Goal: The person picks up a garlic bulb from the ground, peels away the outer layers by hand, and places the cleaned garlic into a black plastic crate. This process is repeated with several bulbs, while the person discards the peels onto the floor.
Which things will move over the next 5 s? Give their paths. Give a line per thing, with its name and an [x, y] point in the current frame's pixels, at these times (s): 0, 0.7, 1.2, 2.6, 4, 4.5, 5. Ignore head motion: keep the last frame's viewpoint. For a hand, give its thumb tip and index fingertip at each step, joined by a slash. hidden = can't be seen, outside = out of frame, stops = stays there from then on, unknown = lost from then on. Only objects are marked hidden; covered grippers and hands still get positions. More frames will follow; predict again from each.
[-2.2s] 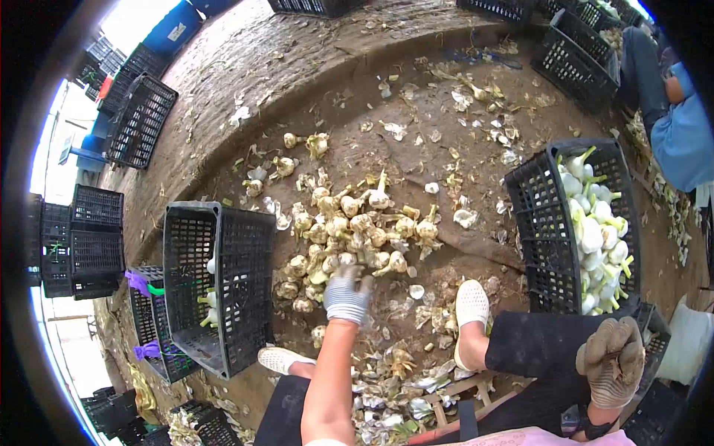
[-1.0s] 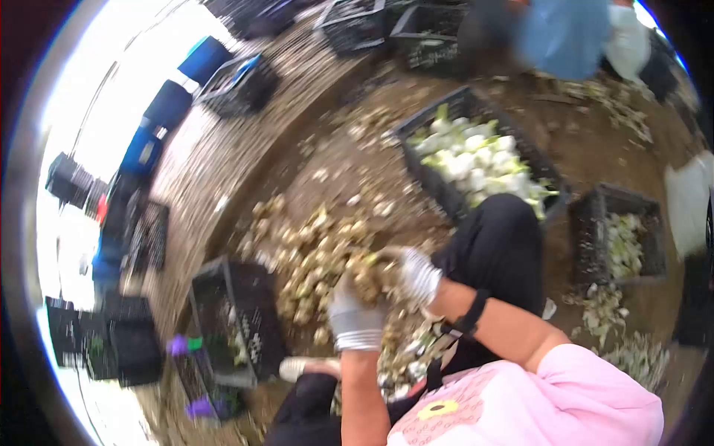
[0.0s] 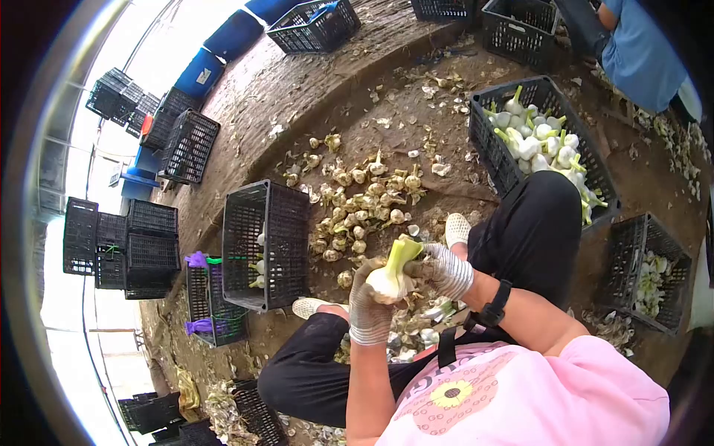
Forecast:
garlic bulb: [387, 284] [362, 284] [397, 281] [393, 274] [300, 272] hidden hidden
garlic bulb: [345, 279] [345, 279] [345, 279] [345, 279] [345, 279] [345, 279] [392, 254]
left hand: [371, 285]/[383, 261] [347, 291]/[339, 262] [380, 286]/[377, 284] [379, 248]/[384, 260] [298, 270]/[301, 259] [344, 282]/[331, 276] [396, 256]/[381, 240]
right hand: [408, 268]/[398, 259] [398, 305]/[382, 275] [399, 290]/[394, 276] [406, 280]/[394, 287] [400, 274]/[394, 276] [400, 260]/[399, 264] [399, 251]/[402, 245]

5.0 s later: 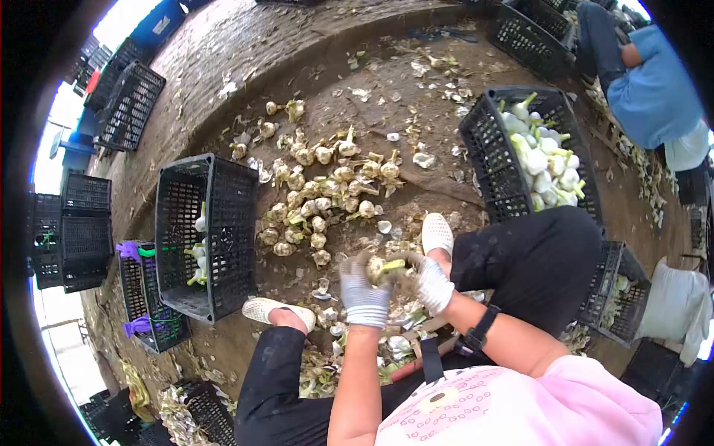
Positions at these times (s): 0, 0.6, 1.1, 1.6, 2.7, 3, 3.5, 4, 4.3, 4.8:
garlic bulb: [376, 269] [407, 310] [400, 309] [364, 341] [394, 330] [405, 347] [404, 339] [402, 337] [398, 342] [409, 324]
left hand: [385, 276]/[368, 255] [423, 322]/[405, 300] [410, 329]/[379, 302] [340, 359]/[339, 312] [355, 335]/[356, 333] [302, 358]/[305, 357] [418, 346]/[396, 329] [396, 350]/[379, 343] [371, 340]/[368, 342] [377, 359]/[354, 348]
right hand: [394, 273]/[392, 261] [415, 290]/[404, 282] [427, 314]/[416, 303] [405, 354]/[381, 317] [422, 340]/[390, 317] [428, 361]/[387, 335] [412, 357]/[394, 330] [413, 345]/[392, 325] [419, 345]/[395, 338] [431, 332]/[396, 309]

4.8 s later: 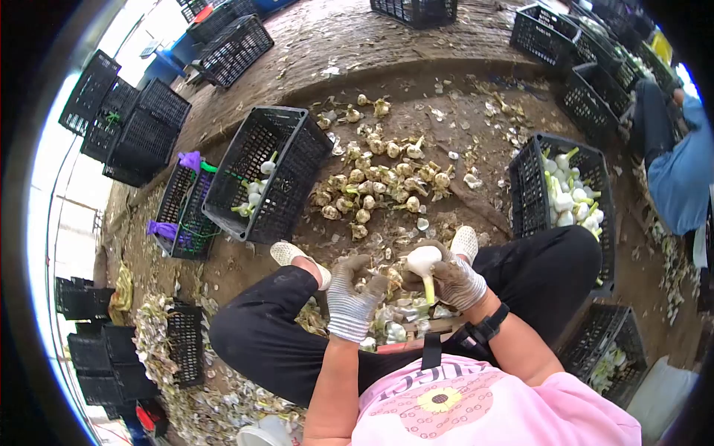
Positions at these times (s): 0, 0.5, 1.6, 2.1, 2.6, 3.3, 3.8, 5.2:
garlic bulb: [424, 261] [423, 271] [499, 224] hidden hidden hidden hidden hidden
garlic bulb: [330, 212] [330, 212] [330, 212] [330, 212] [329, 208] [419, 250] [399, 256] [412, 263]
left hand: [388, 279]/[371, 267] [403, 268]/[396, 270] [420, 296]/[410, 276] [352, 237]/[349, 238] [338, 211]/[324, 210] [422, 267]/[414, 235] [407, 258]/[395, 240] [393, 264]/[394, 259]
right hand: [440, 265]/[417, 247] [444, 255]/[408, 259] [522, 216]/[510, 214] [402, 249]/[398, 255] [411, 236]/[407, 237] [424, 233]/[418, 230] [414, 259]/[410, 250] [410, 277]/[401, 258]

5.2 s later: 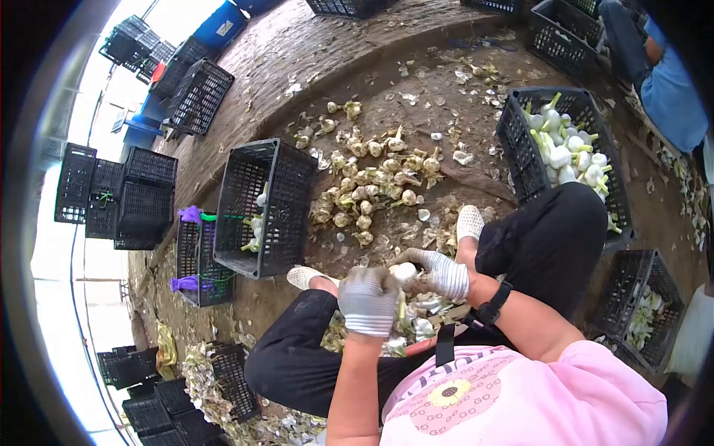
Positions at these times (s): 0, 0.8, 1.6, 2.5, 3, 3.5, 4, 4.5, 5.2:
garlic bulb: [403, 273] [399, 260] [315, 240] hidden hidden hidden hidden hidden hidden
garlic bulb: hidden hidden hidden [338, 195] [392, 268] [406, 276] [391, 281] [391, 279] [414, 267]
left hand: [385, 278]/[384, 273] [366, 302]/[345, 272] [339, 240]/[326, 223] [336, 201]/[332, 198] [416, 283]/[383, 246] [417, 286]/[394, 258] [408, 290]/[392, 267] [399, 271]/[381, 259] [406, 255]/[398, 237]
right hand: [404, 288]/[394, 268] [410, 271]/[396, 270] [400, 271]/[393, 273] [407, 243]/[406, 231] [408, 249]/[392, 248] [409, 257]/[405, 255] [407, 283]/[404, 276] [407, 282]/[401, 278] [409, 270]/[403, 254]

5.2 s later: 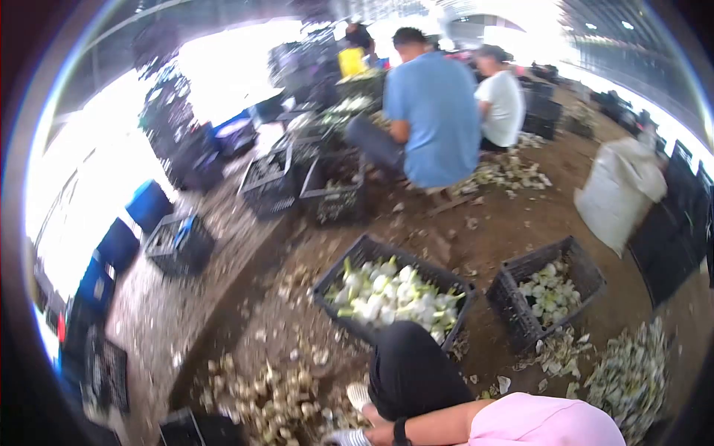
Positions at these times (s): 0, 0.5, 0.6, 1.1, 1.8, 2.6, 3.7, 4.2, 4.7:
garlic bulb: outside [326, 441] [327, 439] [328, 443] [339, 442] hidden hidden hidden hidden
garlic bulb: hidden hidden hidden hidden hidden hidden [310, 442] outside outside

